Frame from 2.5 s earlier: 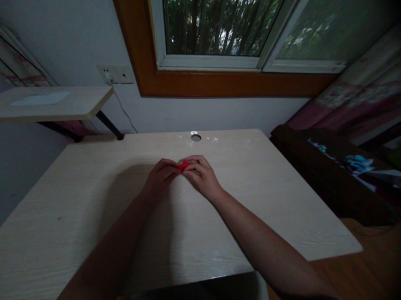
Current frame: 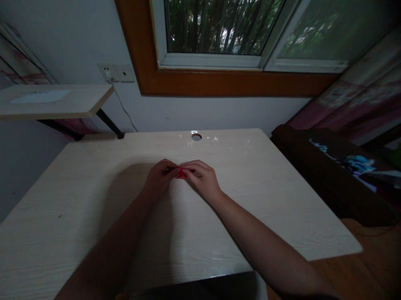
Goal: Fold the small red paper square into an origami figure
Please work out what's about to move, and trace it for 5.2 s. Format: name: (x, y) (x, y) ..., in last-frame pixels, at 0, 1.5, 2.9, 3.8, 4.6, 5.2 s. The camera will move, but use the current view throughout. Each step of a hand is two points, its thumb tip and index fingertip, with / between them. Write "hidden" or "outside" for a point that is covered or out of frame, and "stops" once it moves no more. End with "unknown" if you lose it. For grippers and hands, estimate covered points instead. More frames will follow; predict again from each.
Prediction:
right hand: (186, 171)/(181, 170) (184, 173)/(181, 172) (186, 171)/(184, 168) (186, 170)/(184, 169) (183, 171)/(184, 162) (183, 172)/(184, 164)

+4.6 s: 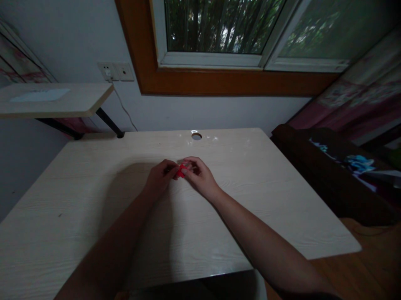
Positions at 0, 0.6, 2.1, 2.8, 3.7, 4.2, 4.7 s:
right hand: (183, 171)/(184, 161) (183, 171)/(185, 163) (183, 170)/(184, 166) (186, 169)/(184, 170) (184, 169)/(186, 170) (182, 171)/(184, 163) (184, 169)/(186, 164)

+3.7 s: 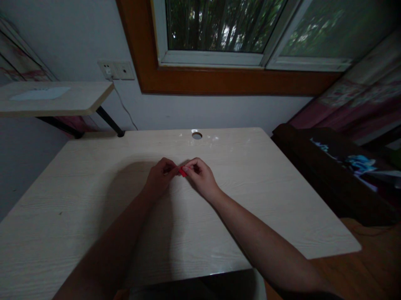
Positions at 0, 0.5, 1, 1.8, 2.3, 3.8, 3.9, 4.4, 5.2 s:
left hand: (179, 169)/(174, 168) (177, 168)/(174, 163) (177, 167)/(176, 165) (183, 175)/(186, 172) (180, 172)/(183, 172) (177, 166)/(177, 172) (177, 166)/(177, 172) (180, 168)/(179, 175) (177, 165)/(176, 172)
right hand: (184, 168)/(186, 169) (182, 170)/(184, 162) (185, 168)/(186, 163) (187, 167)/(189, 163) (187, 167)/(188, 164) (188, 166)/(190, 161) (188, 165)/(191, 161) (184, 169)/(187, 160) (186, 165)/(191, 160)

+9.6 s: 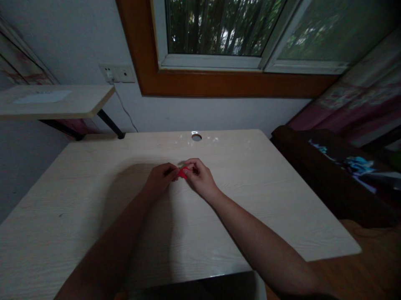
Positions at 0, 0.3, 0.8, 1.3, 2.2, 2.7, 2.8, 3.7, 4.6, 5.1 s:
left hand: (179, 171)/(178, 175) (178, 171)/(177, 175) (179, 171)/(177, 174) (172, 166)/(172, 169) (180, 172)/(177, 175) (179, 172)/(179, 174) (179, 172)/(179, 175) (176, 170)/(181, 174) (180, 173)/(180, 179) (179, 172)/(180, 178)
right hand: (185, 171)/(185, 164) (185, 170)/(187, 165) (185, 170)/(187, 165) (190, 165)/(194, 161) (185, 169)/(187, 164) (185, 169)/(188, 162) (185, 169)/(187, 163) (187, 168)/(190, 161) (183, 172)/(184, 163) (185, 171)/(187, 164)

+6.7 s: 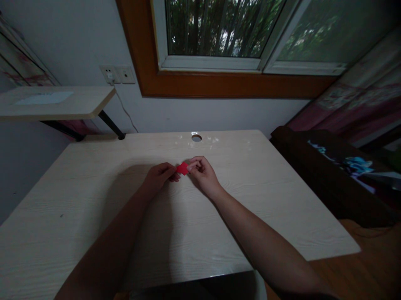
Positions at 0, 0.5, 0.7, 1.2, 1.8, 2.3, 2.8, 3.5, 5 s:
left hand: (176, 168)/(177, 174) (175, 168)/(175, 165) (178, 173)/(182, 165) (178, 172)/(180, 171) (180, 173)/(179, 170) (181, 173)/(181, 173) (181, 172)/(179, 171) (179, 171)/(177, 168) (168, 162)/(171, 158)
right hand: (188, 167)/(191, 162) (189, 167)/(192, 164) (190, 167)/(191, 164) (188, 169)/(187, 169) (185, 170)/(184, 170) (184, 170)/(183, 172) (184, 170)/(183, 171) (185, 169)/(186, 171) (190, 164)/(188, 165)

